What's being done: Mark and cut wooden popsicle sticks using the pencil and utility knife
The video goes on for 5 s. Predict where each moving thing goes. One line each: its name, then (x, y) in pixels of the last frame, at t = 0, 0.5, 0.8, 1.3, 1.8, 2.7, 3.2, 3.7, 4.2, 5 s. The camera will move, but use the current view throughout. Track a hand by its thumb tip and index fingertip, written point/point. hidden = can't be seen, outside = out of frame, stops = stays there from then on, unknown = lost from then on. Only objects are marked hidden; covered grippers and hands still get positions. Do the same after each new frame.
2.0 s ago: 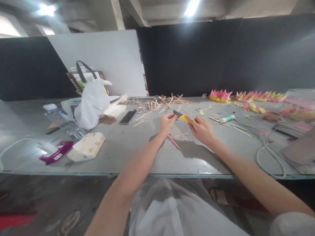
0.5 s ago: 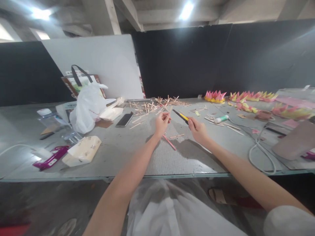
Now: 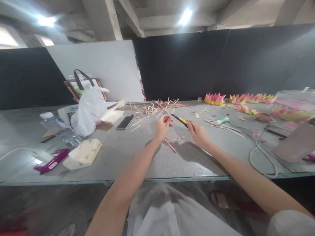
left hand: (172, 115)/(171, 118) (173, 115)/(171, 118) (173, 115)/(172, 116) (173, 115)/(172, 117) (173, 116)/(172, 118) (173, 116)/(172, 118) (173, 116)/(172, 118) (172, 115)/(171, 118) (172, 115)/(170, 118) (166, 113)/(166, 119)

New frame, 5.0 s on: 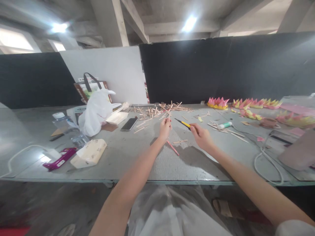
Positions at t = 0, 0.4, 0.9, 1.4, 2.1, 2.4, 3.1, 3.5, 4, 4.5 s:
wooden popsicle stick: (170, 119) (171, 119) (172, 119) (176, 118) stops
left hand: (170, 115)/(170, 122) (171, 118)/(171, 122) (173, 117)/(175, 120) (176, 118)/(177, 122) stops

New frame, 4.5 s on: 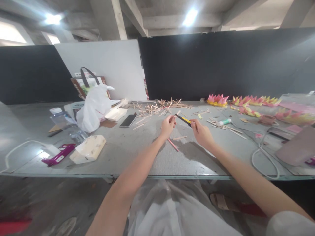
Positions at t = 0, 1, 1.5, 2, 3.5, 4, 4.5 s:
yellow and black utility knife: (187, 121) (186, 121) (187, 120) (186, 121) (177, 118) (177, 120) (182, 118)
wooden popsicle stick: (175, 116) (174, 116) (174, 116) (175, 116) (167, 118) (168, 118) hidden
left hand: (176, 116)/(177, 118) (174, 116)/(175, 118) (174, 116)/(175, 118) (173, 117)/(173, 118) (170, 118)/(169, 119) (170, 120)/(170, 119) unknown
right hand: (192, 123)/(189, 123) (191, 124)/(189, 125) (192, 123)/(189, 124) (192, 123)/(189, 124) (182, 121)/(178, 118) (182, 124)/(177, 121) (184, 122)/(180, 117)

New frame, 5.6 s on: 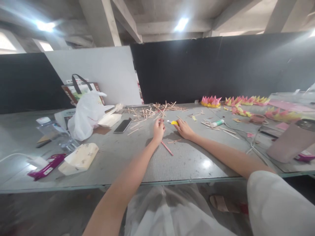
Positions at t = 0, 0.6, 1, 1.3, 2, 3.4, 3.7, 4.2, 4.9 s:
wooden popsicle stick: (162, 118) (165, 120) (165, 120) (166, 120) stops
left hand: (163, 117)/(163, 121) (165, 119)/(165, 122) (165, 119)/(166, 122) (167, 120)/(167, 122) stops

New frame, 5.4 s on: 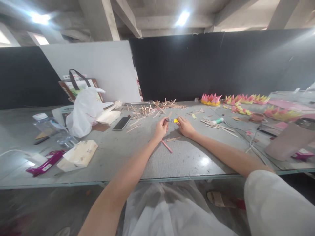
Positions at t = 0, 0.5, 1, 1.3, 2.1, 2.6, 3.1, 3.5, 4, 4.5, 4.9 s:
wooden popsicle stick: (168, 118) (167, 118) (166, 118) (164, 118) (160, 118) (164, 116) (164, 116) (166, 117) (167, 118) stops
left hand: (169, 120)/(170, 121) (170, 119)/(169, 121) (168, 117)/(168, 122) (166, 117)/(166, 122) (162, 117)/(162, 122) (165, 117)/(165, 120) (165, 118)/(166, 117) (166, 120)/(168, 118) (168, 120)/(166, 119) (168, 119)/(167, 120) (170, 119)/(169, 120)
right hand: (177, 122)/(175, 124) (176, 122)/(176, 122) (179, 119)/(179, 118) (178, 120)/(177, 119) (177, 121)/(176, 121) (175, 121)/(175, 122) stops

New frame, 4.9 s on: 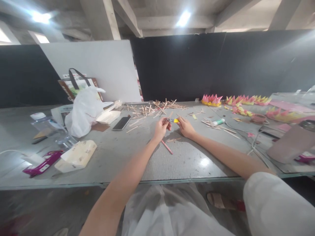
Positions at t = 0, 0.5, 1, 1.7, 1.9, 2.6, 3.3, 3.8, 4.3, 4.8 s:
yellow and black utility knife: (176, 121) (176, 120) (182, 116) (176, 121) stops
right hand: (177, 122)/(175, 123) (178, 122)/(176, 122) (182, 118)/(181, 118) (177, 122)/(176, 124) stops

